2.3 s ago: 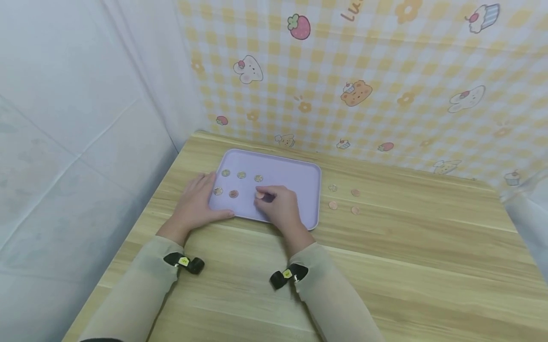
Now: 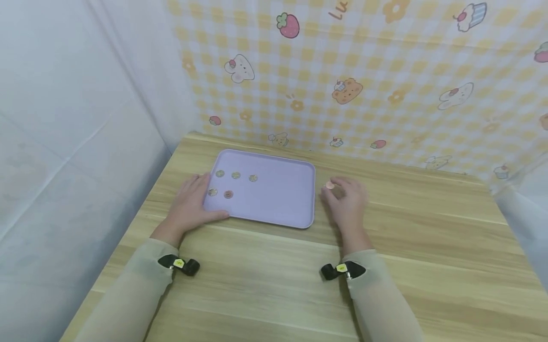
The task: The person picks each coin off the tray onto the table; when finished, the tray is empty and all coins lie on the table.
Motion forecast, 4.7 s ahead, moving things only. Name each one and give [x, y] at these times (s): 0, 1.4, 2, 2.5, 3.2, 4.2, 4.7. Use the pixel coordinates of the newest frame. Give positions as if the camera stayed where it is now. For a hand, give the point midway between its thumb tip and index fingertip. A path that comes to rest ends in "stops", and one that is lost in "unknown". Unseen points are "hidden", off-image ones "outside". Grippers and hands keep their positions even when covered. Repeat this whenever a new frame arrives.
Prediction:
shiny copper coin: [330, 185] [371, 194] [371, 195] hidden hidden hidden [371, 197]
right hand: [325, 184] [370, 191] [371, 191] [369, 192] [369, 192] [334, 182] [302, 179]

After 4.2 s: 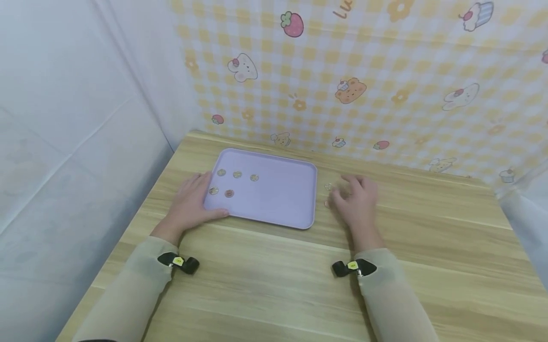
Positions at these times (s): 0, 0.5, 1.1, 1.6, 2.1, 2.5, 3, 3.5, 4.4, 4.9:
pale gold coin: [254, 178] [254, 178] [254, 178] [254, 178] [256, 183] [257, 188] [250, 185] [246, 187] [260, 178] [258, 180]
right hand: [336, 182] [304, 178] [270, 182] [248, 181] [249, 183] [250, 187] [244, 186] [241, 187] [252, 176] [251, 179]

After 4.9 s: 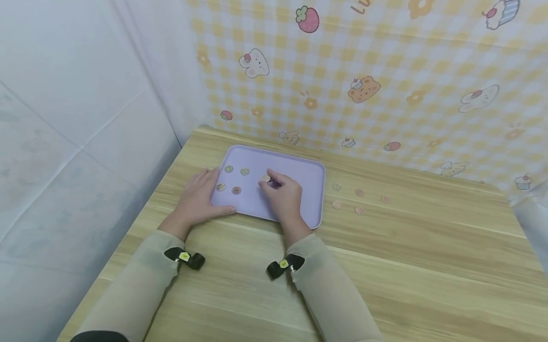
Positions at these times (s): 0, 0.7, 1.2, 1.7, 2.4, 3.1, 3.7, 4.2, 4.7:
pale gold coin: [266, 178] [271, 181] [296, 187] [326, 195] [376, 207] [385, 213] [385, 213] hidden hidden
right hand: [260, 177] [264, 181] [289, 187] [320, 196] [370, 208] [384, 214] [382, 216] [385, 207] [347, 200]

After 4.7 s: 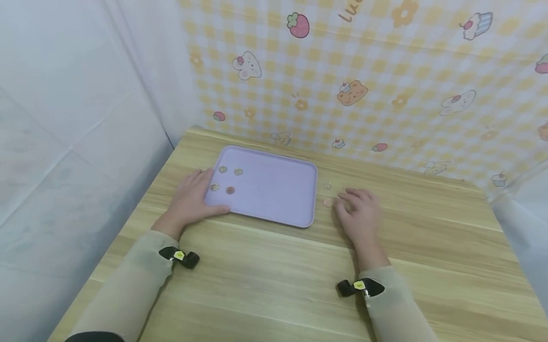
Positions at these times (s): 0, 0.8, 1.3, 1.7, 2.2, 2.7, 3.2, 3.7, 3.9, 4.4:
dark copper coin: [230, 190] [230, 190] [230, 190] [230, 190] [230, 190] [229, 190] [231, 192] [229, 193] [229, 193] [245, 185]
right hand: [337, 199] [280, 191] [259, 191] [248, 188] [233, 189] [223, 188] [225, 193] [222, 195] [221, 195] [239, 184]

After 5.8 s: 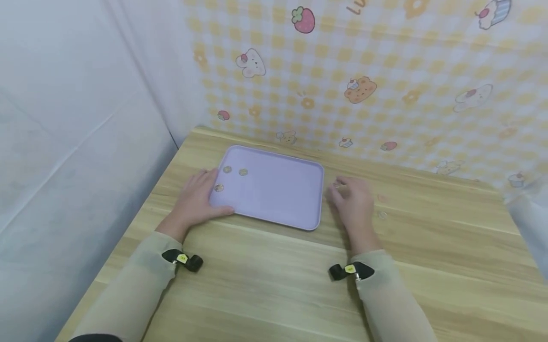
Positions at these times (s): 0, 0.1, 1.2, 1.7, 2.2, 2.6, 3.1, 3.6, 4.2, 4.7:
dark copper coin: [334, 185] [338, 186] [408, 203] [403, 203] [403, 203] hidden hidden hidden [402, 205] [402, 205]
right hand: [331, 183] [336, 184] [406, 200] [402, 202] [401, 202] [402, 201] [403, 197] [365, 187] [325, 178] [291, 177]

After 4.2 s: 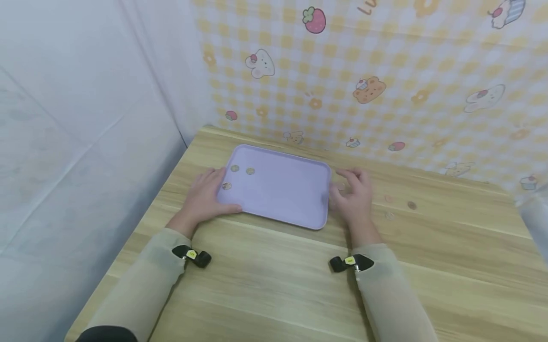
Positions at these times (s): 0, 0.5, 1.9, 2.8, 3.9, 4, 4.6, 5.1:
gold coin: [251, 171] [251, 171] [253, 180] [249, 182] [257, 180] [257, 180] [257, 185] [274, 187]
right hand: [333, 178] [299, 176] [249, 182] [244, 182] [251, 178] [250, 179] [251, 186] [268, 187]

